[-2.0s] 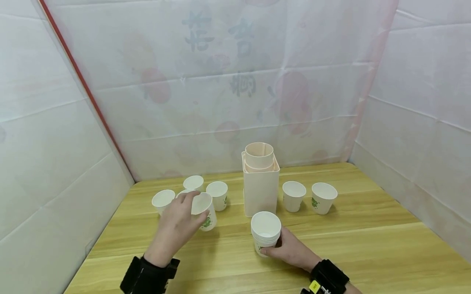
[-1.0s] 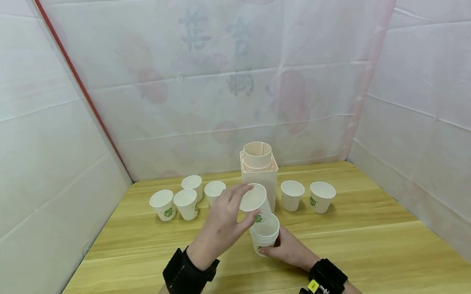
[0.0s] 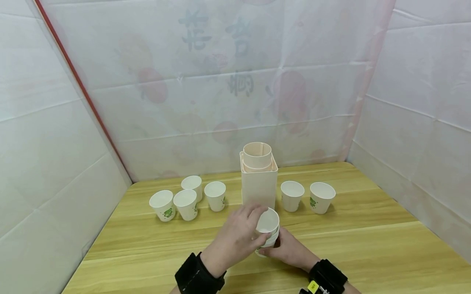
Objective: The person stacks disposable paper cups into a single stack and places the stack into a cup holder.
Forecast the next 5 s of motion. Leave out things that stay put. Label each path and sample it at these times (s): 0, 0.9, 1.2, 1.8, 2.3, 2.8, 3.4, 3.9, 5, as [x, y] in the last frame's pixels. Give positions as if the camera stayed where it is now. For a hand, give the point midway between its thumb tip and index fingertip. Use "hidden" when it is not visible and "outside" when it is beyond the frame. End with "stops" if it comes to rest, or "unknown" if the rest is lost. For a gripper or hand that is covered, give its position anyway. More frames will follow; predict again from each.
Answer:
white paper cup with green logo: [163, 205] [163, 205] [163, 205] [163, 205] [163, 205] [163, 205] [164, 205] [157, 198] [197, 185]
left hand: [272, 225] [271, 226] [259, 217] [212, 194] [171, 187] [156, 195] [160, 200] [153, 193] [193, 179]

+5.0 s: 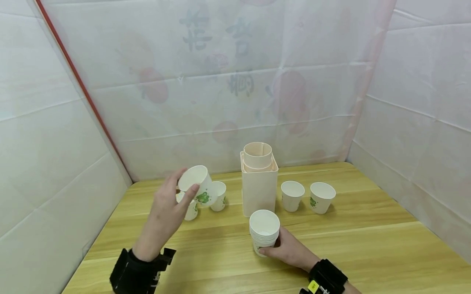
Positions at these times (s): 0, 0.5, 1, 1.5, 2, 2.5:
white paper cup with green logo: [199, 185] [235, 199] [257, 208] [265, 213] [265, 220] [266, 223]
left hand: [194, 179] [233, 191] [256, 203] [266, 208] [269, 219] [267, 222]

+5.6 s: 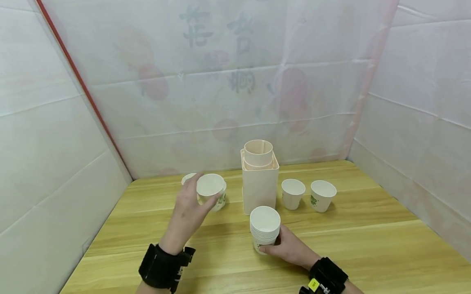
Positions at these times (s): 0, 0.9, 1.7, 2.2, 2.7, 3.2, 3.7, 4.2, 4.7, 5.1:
white paper cup with green logo: [211, 191] [261, 206] [269, 216] [268, 220] stops
left hand: [214, 186] [264, 202] [275, 214] [274, 218] [272, 219] [271, 218] [225, 187] [190, 180] [190, 182] unknown

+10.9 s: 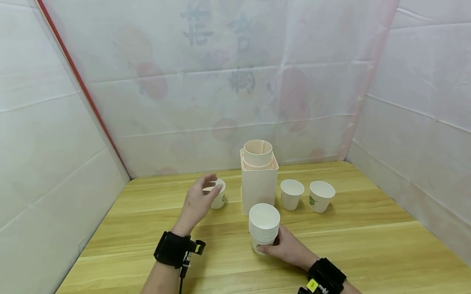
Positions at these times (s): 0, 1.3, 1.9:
white paper cup with green logo: [217, 194] [215, 192] [217, 179]

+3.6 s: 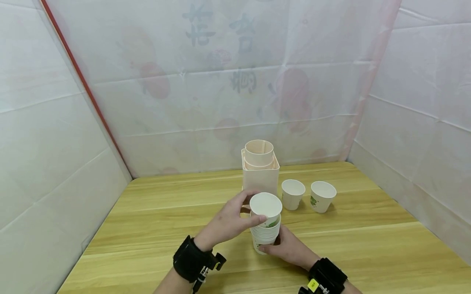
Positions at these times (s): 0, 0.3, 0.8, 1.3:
left hand: [268, 207] [268, 216] [268, 223] [270, 230]

